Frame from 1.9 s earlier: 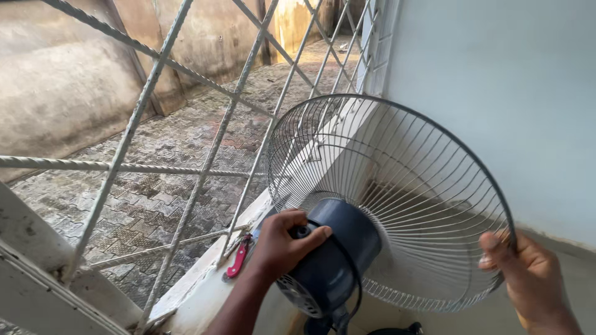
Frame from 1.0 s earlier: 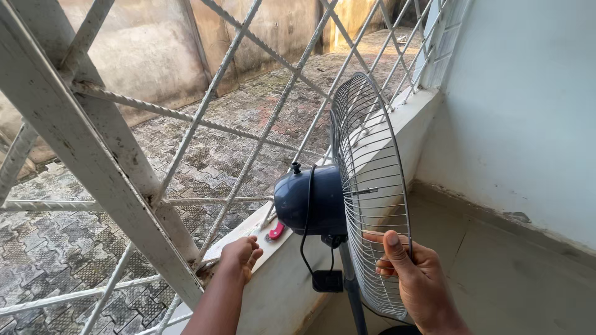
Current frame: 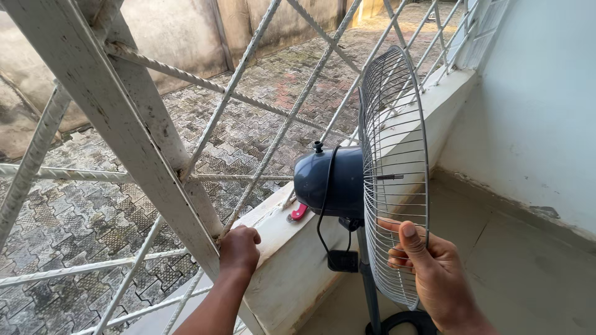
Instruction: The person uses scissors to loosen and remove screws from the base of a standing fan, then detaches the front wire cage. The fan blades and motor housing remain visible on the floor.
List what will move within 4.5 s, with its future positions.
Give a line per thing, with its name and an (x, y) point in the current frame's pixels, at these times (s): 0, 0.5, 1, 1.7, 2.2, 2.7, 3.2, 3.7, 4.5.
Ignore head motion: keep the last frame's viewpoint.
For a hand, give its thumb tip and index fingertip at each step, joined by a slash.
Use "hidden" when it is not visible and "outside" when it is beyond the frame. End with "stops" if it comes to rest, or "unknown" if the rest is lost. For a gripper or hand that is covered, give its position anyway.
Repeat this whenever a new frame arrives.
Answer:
standing fan with wire cage and pole: (365, 182) (360, 185) (359, 181) (355, 178) (400, 182) (437, 189) (563, 265) outside outside
left hand: (250, 242)/(258, 240) (244, 253)/(250, 246) (249, 257)/(251, 245) (332, 247)/(327, 233) (401, 258)/(392, 214) (418, 285)/(423, 228) (548, 334)/(522, 257) outside outside
right hand: (411, 228)/(382, 225) (403, 230)/(374, 228) (400, 228)/(371, 224) (389, 221)/(358, 215) (493, 218)/(446, 215) (528, 251)/(473, 229) outside outside outside

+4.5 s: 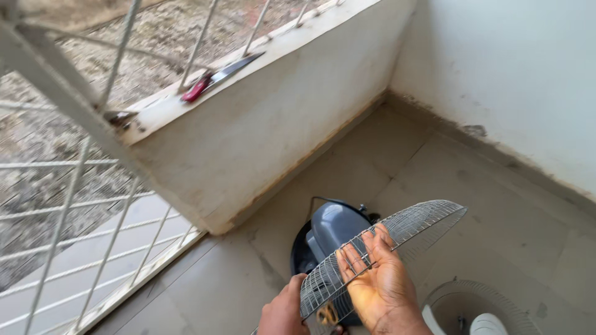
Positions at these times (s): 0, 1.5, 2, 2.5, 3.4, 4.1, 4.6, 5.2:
standing fan with wire cage and pole: (356, 248) (267, 331) (268, 325) (265, 317) (257, 305) stops
orange-handled scissors: (327, 312) (327, 312) (327, 312) (327, 312) (327, 312) (327, 312) (327, 312) (334, 296)
left hand: (299, 321)/(305, 274) outside/(220, 325) (216, 322)/(203, 313) (218, 315)/(198, 297) (261, 331)/(256, 318) outside/(274, 333) (313, 314)/(314, 309) (307, 320)/(307, 316)
right hand: (383, 235)/(377, 226) (291, 314)/(297, 306) (277, 315)/(285, 303) (265, 309)/(270, 292) outside/(291, 319) outside/(320, 334) (347, 320)/(350, 315) (331, 311)/(340, 291)

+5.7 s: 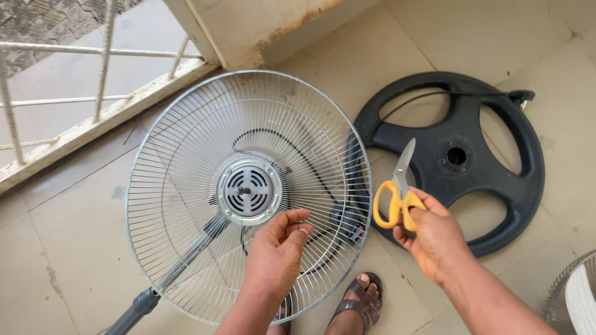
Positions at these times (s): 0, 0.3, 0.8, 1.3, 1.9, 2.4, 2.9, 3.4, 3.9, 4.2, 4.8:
standing fan with wire cage and pole: (248, 192) (248, 192) (248, 192) (248, 192) (248, 192) (248, 192) (239, 183) (247, 180) (232, 184) (235, 190) (217, 203)
orange-handled scissors: (399, 190) (330, 196) (260, 242) (218, 282) (299, 269) (287, 235) (293, 249) (273, 261) (282, 249) (281, 249) (286, 242)
left hand: (304, 230)/(307, 218) (283, 218)/(295, 212) (239, 253)/(253, 252) outside (215, 334)/(222, 314) (205, 240)/(200, 214) (189, 285)/(141, 284) (206, 292)/(191, 295) (246, 304)/(231, 312) (245, 319)/(242, 321) (198, 279)/(198, 264)
right hand: (409, 212)/(404, 193) (340, 223)/(333, 198) (276, 277)/(252, 249) (235, 256)/(238, 245) (261, 272)/(265, 258) (259, 224)/(259, 217) (257, 249)/(261, 239) (237, 267)/(243, 251) (248, 249)/(251, 239) (249, 250)/(253, 236) (254, 241)/(254, 234)

